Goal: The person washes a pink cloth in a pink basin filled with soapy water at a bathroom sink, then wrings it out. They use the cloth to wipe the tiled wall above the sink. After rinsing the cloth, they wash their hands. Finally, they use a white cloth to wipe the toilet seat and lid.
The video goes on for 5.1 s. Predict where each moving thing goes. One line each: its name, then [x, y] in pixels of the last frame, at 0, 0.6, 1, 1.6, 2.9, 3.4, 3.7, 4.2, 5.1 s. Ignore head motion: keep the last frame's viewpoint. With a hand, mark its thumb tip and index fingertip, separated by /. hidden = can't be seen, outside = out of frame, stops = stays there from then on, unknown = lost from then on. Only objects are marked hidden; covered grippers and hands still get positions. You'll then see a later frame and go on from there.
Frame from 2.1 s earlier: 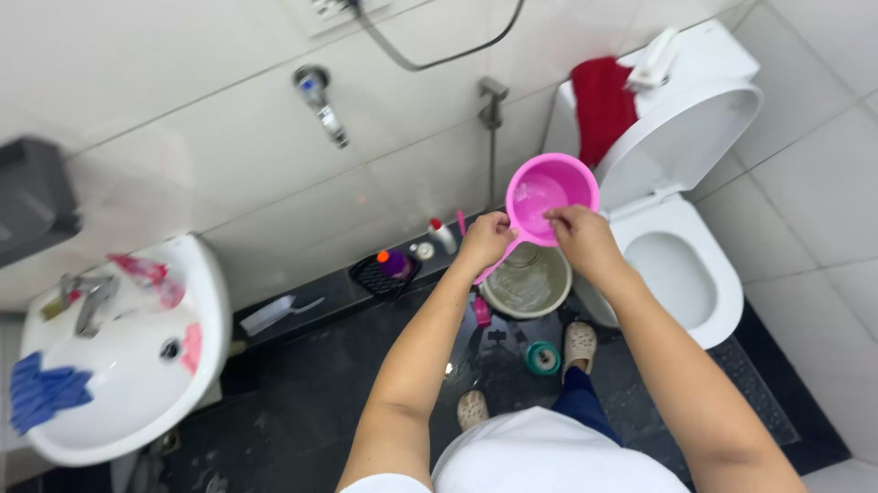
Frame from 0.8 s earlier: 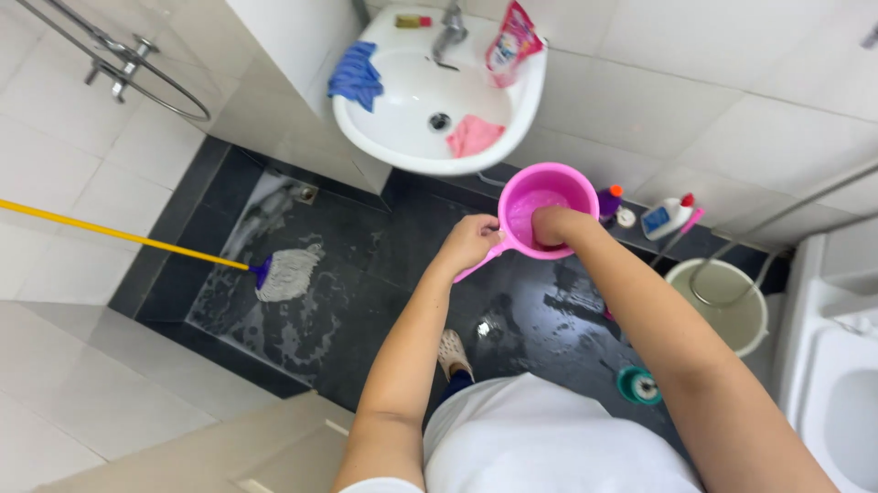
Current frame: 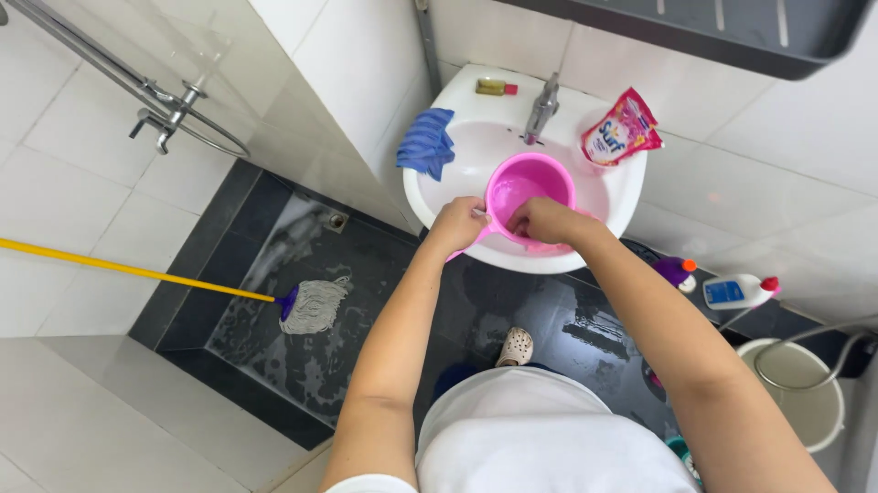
left hand: [488, 218]/[485, 208] [474, 189]/[477, 189] [521, 169]/[527, 170] [545, 165]/[549, 171] [538, 168]/[543, 169] [543, 174]/[547, 159] [543, 155]/[543, 165] [534, 158]/[538, 155] [501, 157]/[511, 147]
right hand: [524, 231]/[510, 230] [509, 202]/[506, 193] [539, 121]/[550, 120] [562, 106]/[569, 106] [546, 173]/[540, 172] [543, 163]/[536, 164] [525, 153]/[531, 156] [540, 158]/[536, 159] [534, 210]/[533, 211]

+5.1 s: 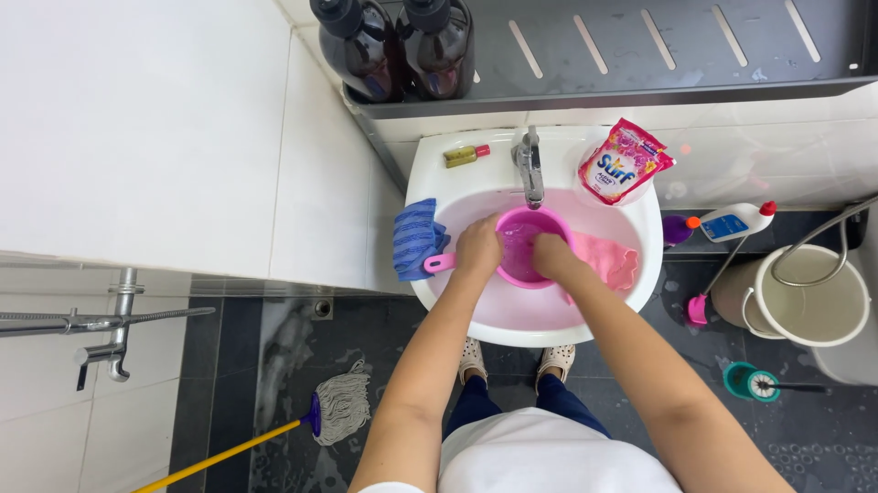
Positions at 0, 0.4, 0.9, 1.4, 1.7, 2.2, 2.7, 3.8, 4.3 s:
right hand: [536, 252]/[533, 252] [509, 258]/[508, 256] [510, 231]/[505, 220] [530, 226]/[544, 207] [523, 269]/[520, 266] [508, 252]/[508, 252] [511, 265]/[512, 266] [518, 272]/[513, 274] [530, 265]/[524, 267]

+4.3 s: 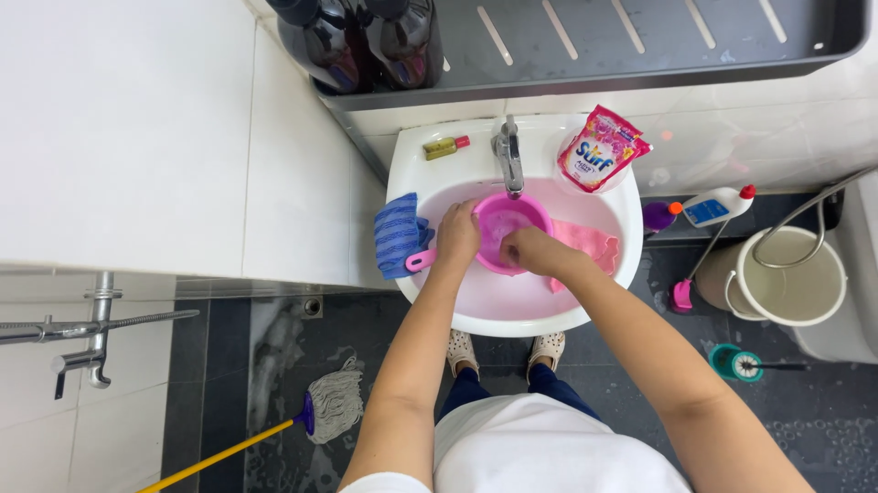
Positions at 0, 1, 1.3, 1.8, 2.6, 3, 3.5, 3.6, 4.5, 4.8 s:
left hand: [475, 214]/[478, 200] [518, 154]/[510, 163] [530, 144]/[525, 148] [538, 146]/[528, 151] [517, 198]/[522, 204] [513, 220]/[513, 222] [513, 199]/[511, 190] [512, 198]/[511, 192] [517, 200]/[518, 209] [518, 202]/[518, 198]
right hand: [516, 259]/[509, 261] [513, 223]/[509, 222] [513, 211]/[510, 221] [511, 210]/[508, 209] [520, 203]/[522, 214] [501, 202]/[495, 193] [518, 205]/[516, 208] [519, 204]/[515, 208] [518, 212]/[526, 213] [528, 202]/[526, 202]

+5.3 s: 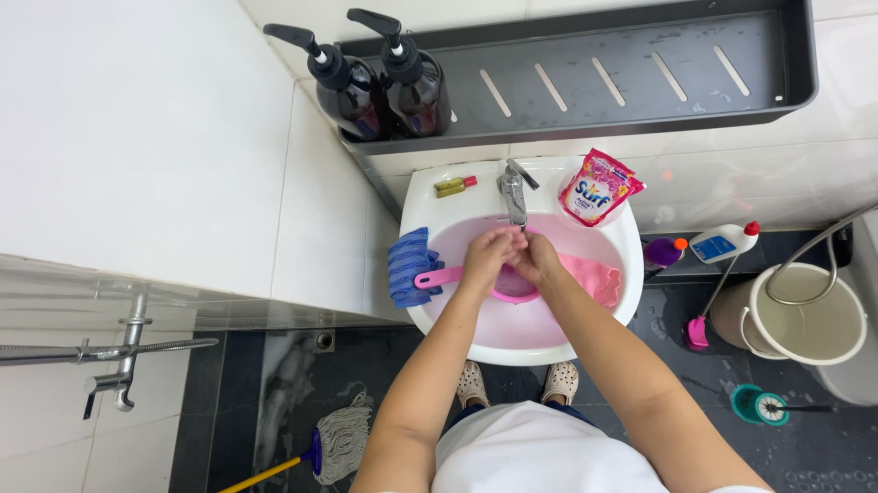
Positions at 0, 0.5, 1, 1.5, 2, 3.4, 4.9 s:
left hand: [509, 235]/[518, 230] [498, 237]/[504, 228] [491, 233]/[495, 222] [481, 265]/[484, 244] [473, 264]/[478, 241] [487, 254]/[486, 247] [479, 249]/[488, 246]
right hand: [519, 233]/[512, 232] [524, 207]/[518, 193] [516, 202]/[512, 188] [518, 276]/[512, 267] [503, 282]/[503, 276] [513, 273]/[507, 264] [508, 280]/[511, 278]

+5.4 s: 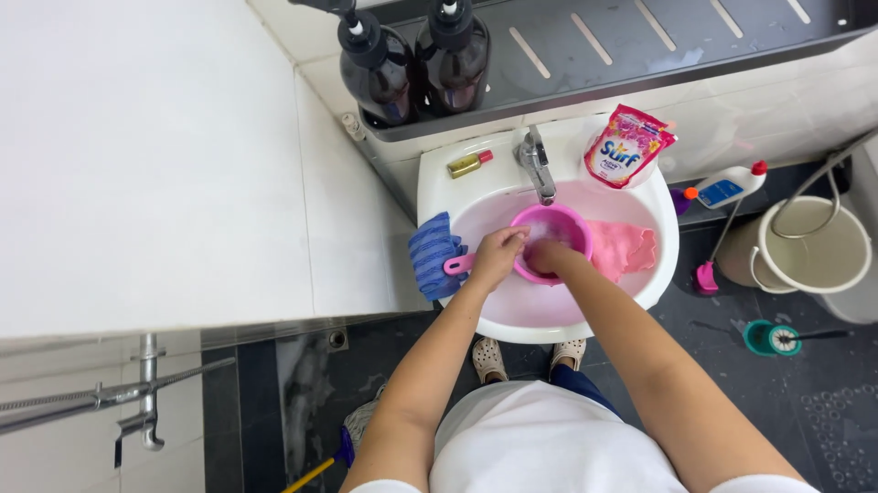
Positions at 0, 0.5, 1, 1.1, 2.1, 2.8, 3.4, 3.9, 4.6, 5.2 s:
left hand: [522, 235]/[530, 229] [525, 231]/[529, 224] [547, 223]/[552, 221] [546, 222]/[551, 221] [540, 208]/[543, 208] [530, 219]/[530, 213] [541, 209]/[545, 206] [542, 223]/[534, 227] [522, 222]/[527, 217] [521, 218]/[524, 210]
right hand: [532, 258]/[528, 262] [546, 214]/[542, 213] [552, 176]/[545, 165] [555, 171]/[553, 163] [546, 207]/[544, 207] [532, 211]/[535, 209] [557, 163]/[556, 145] [559, 211]/[554, 202] [545, 184]/[544, 171] [538, 217]/[535, 220]

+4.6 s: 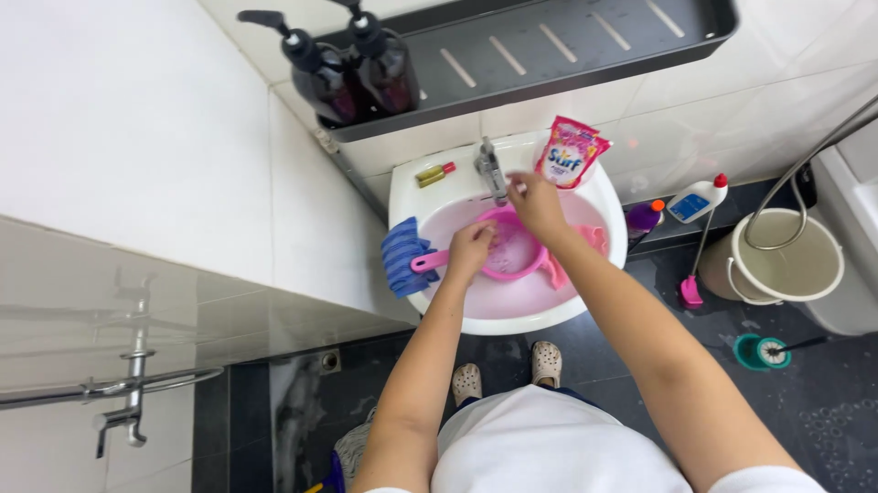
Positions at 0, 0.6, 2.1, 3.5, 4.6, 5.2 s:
left hand: [492, 228]/[497, 224] [492, 226]/[496, 218] [503, 212]/[507, 206] [528, 250]/[533, 223] [761, 380]/[771, 374] [716, 355]/[712, 350]
right hand: [507, 190]/[507, 179] [509, 225]/[506, 228] [509, 216]/[506, 219] [534, 255]/[542, 247] [749, 371]/[746, 367] [703, 361]/[705, 363]

